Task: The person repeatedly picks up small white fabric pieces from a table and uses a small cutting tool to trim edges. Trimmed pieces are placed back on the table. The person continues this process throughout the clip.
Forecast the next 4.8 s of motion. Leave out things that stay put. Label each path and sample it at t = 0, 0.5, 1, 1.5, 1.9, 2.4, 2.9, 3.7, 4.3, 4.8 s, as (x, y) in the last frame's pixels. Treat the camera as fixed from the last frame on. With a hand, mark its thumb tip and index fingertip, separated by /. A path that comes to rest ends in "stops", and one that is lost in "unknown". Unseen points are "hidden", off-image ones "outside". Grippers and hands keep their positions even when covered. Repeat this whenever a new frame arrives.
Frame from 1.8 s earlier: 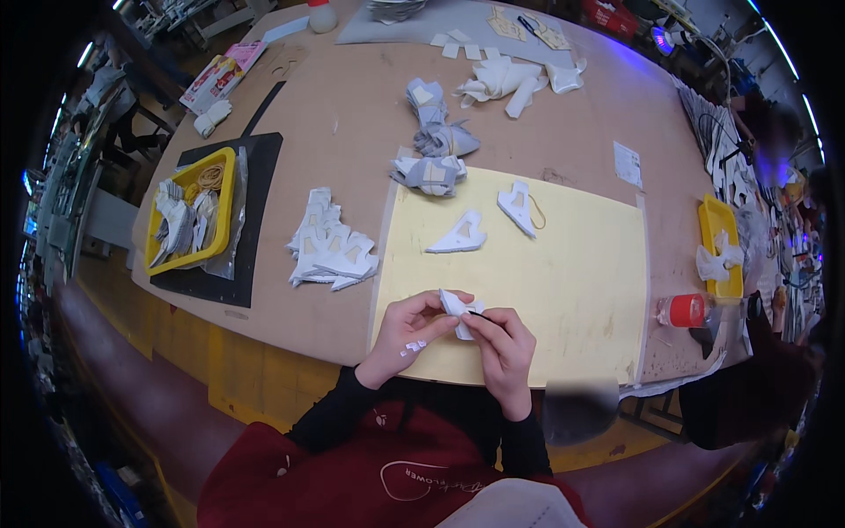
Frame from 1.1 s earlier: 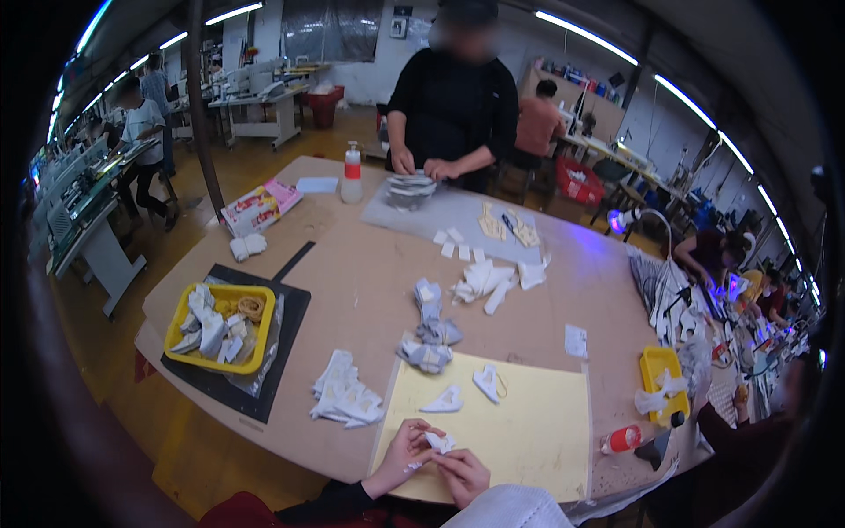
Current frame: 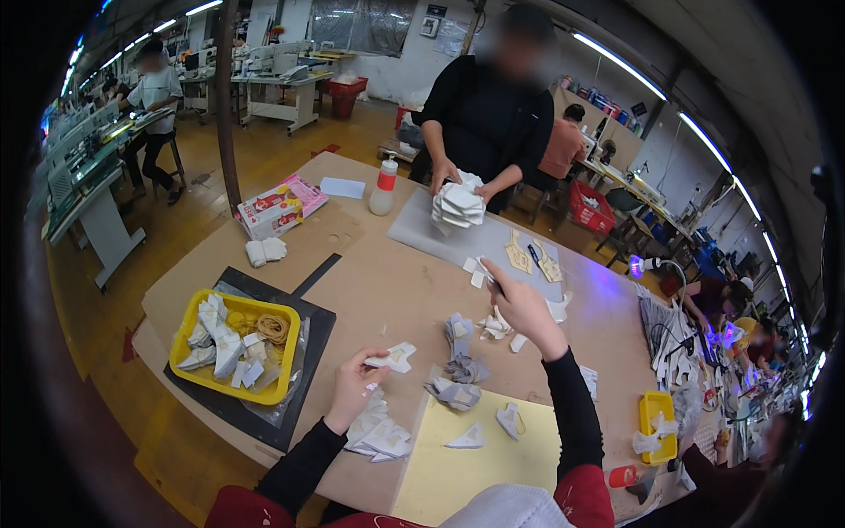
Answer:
small black thread snips: (492, 280) (411, 245) (532, 422) (574, 469) (544, 477) (524, 496) (523, 477) (521, 452) (526, 458) (529, 458)
white fabric piece: (393, 358) (381, 358) (379, 353) (368, 430) (381, 437) (381, 437) (381, 437) hidden hidden hidden
left hand: (386, 371)/(385, 355) (375, 364)/(377, 356) (373, 358)/(366, 338) (362, 436)/(357, 423) (384, 446)/(377, 428) (466, 490)/(468, 485) (466, 471)/(464, 469) (506, 431)/(506, 438) (510, 444)/(508, 445) (496, 438)/(502, 439)
right hand: (492, 289)/(486, 264) (418, 257)/(402, 239) (524, 426)/(512, 407) (583, 449)/(575, 427) (559, 457)/(556, 425) (532, 484)/(503, 450) (532, 425)/(523, 418) (518, 451)/(526, 442) (519, 456)/(524, 449) (522, 453)/(528, 449)

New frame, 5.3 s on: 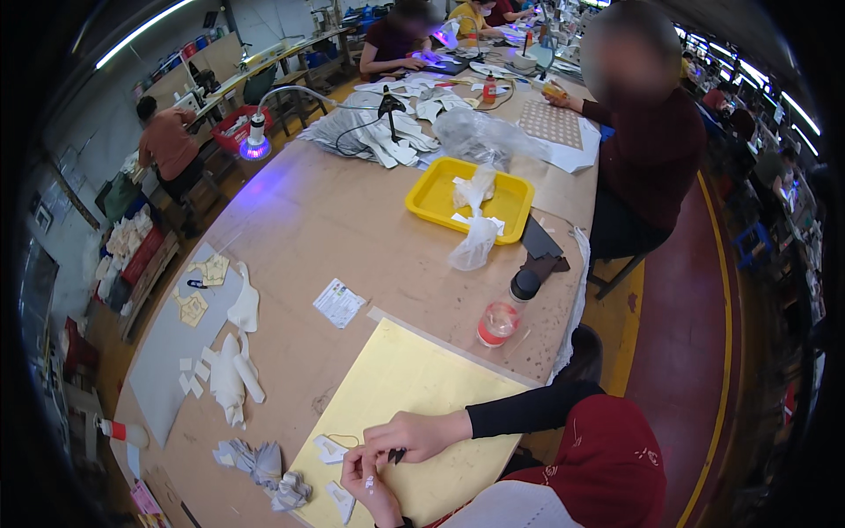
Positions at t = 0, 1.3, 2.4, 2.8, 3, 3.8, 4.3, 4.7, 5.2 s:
small black thread snips: (397, 454) (396, 468) (399, 477) (402, 478) (402, 478) (398, 468) (402, 433) (405, 440) (409, 449)
left hand: (366, 452)/(364, 450) (377, 450)/(355, 438) (370, 450)/(350, 439) (369, 449)/(350, 439) (370, 449)/(349, 439) (380, 449)/(359, 436) (402, 430)/(371, 414) (371, 413)/(357, 400) (372, 425)/(362, 414)
right hand: (383, 467)/(378, 463) (389, 478)/(380, 476) (395, 475)/(376, 476) (400, 472)/(374, 478) (400, 471)/(371, 478) (395, 481)/(378, 477) (406, 449)/(387, 449) (383, 435)/(372, 435) (391, 458)/(387, 453)

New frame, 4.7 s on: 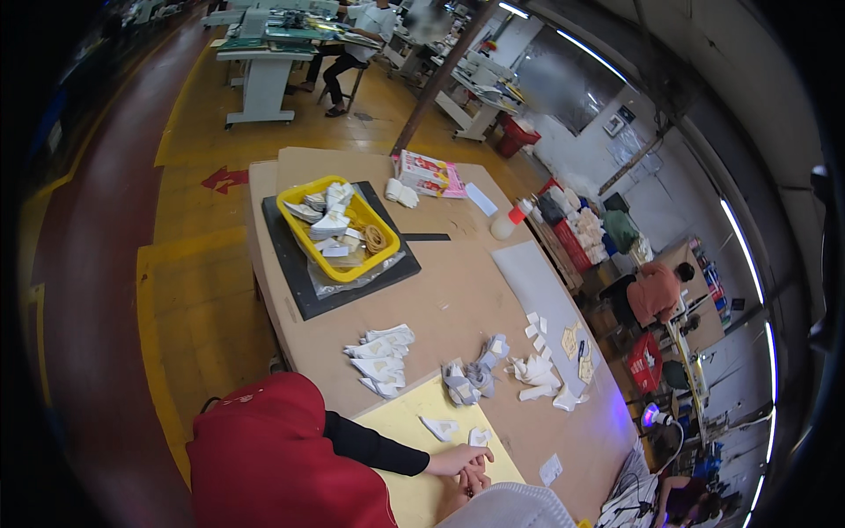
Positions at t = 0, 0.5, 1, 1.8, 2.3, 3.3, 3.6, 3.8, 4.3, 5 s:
small black thread snips: (457, 487) (456, 490) (445, 486) outside outside outside outside outside outside outside
left hand: (477, 468)/(488, 461) (471, 466)/(478, 462) (472, 467)/(478, 462) (465, 477)/(479, 473) (462, 477)/(472, 475) (460, 478)/(469, 476) (458, 481)/(467, 477) (458, 484)/(468, 479) (454, 484)/(463, 480) (452, 487)/(459, 484)
right hand: (457, 469)/(465, 464) (452, 474)/(458, 474) (449, 475)/(454, 474) outside outside outside outside outside outside outside

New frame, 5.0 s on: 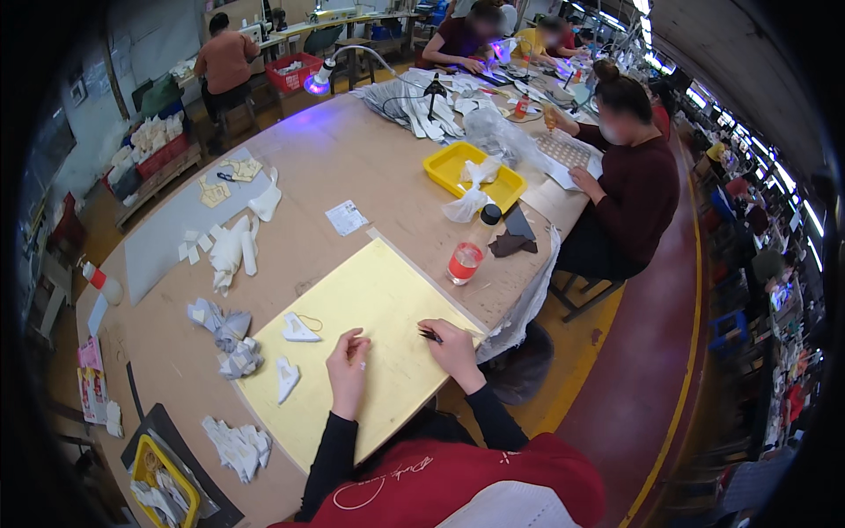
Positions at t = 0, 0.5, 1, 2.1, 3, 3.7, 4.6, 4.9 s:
small black thread snips: (432, 335) (432, 335) (430, 339) (448, 341) (443, 332) (437, 331) (412, 316) (365, 337)
left hand: (364, 345)/(360, 334) (373, 352)/(368, 338) (371, 352)/(366, 341) (387, 369)/(379, 348) (386, 361)/(379, 342) outside outside (306, 444)/(303, 439)
right hand: (431, 337)/(425, 325) (431, 336)/(426, 324) (428, 341)/(423, 328) (438, 337)/(438, 326) (435, 328)/(435, 321) (433, 331)/(429, 319) (398, 318)/(392, 312) (346, 343)/(337, 331)

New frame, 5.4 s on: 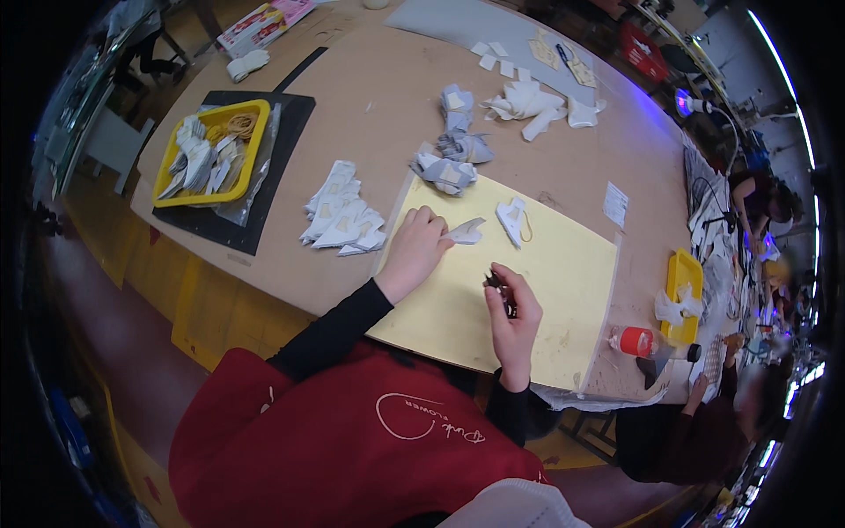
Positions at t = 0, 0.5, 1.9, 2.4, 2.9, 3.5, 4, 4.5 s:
small black thread snips: (503, 293) (487, 302) (492, 315) (500, 317) (492, 323) (473, 294) (465, 310) (497, 317)
white fabric piece: (465, 232) (467, 269) (479, 281) (496, 288) (494, 286) (481, 253) (476, 259) (501, 280)
left hand: (451, 241)/(442, 234) (456, 279)/(462, 274) (464, 299)/(467, 286) (468, 300)/(470, 289) (465, 299)/(469, 289) (449, 256)/(448, 252) (453, 261)/(448, 260) (478, 293)/(470, 292)
right hand: (489, 289)/(496, 266) (473, 295)/(481, 271) (477, 308)/(489, 282) (481, 313)/(498, 291) (475, 311)/(486, 292) (468, 283)/(472, 264) (469, 290)/(465, 268) (481, 309)/(492, 286)

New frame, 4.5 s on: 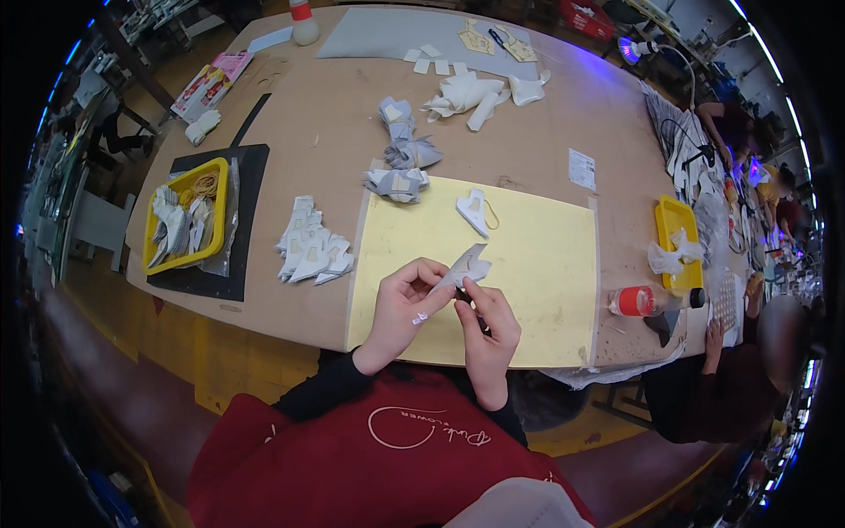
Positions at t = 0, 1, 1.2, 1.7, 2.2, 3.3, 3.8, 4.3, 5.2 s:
small black thread snips: (473, 309) (480, 307) (472, 318) (426, 326) (476, 315) (509, 301) (505, 292) (505, 296) (525, 291)
white fabric piece: (463, 271) (469, 272) (466, 274) (431, 253) (309, 247) (301, 248) stops
bundle of gray fabric pieces: (397, 117) (397, 117) (397, 117) (397, 117) (397, 117) (397, 117) (394, 112) (410, 158) (507, 202)
left hand: (449, 289)/(440, 290) (455, 298)/(452, 291) (452, 291)/(448, 287) (420, 262)/(415, 255) (337, 252)/(327, 228) (365, 184)/(364, 164) (403, 116)/(390, 96) (397, 144)/(421, 135) (434, 187)/(416, 154)
right hand: (457, 305)/(460, 279) (468, 301)/(466, 284) (474, 306)/(470, 287) (428, 330)/(416, 303) (468, 318)/(466, 299) (499, 300)/(503, 284) (496, 294)/(500, 276) (495, 298)/(499, 281) (516, 290)/(521, 275)

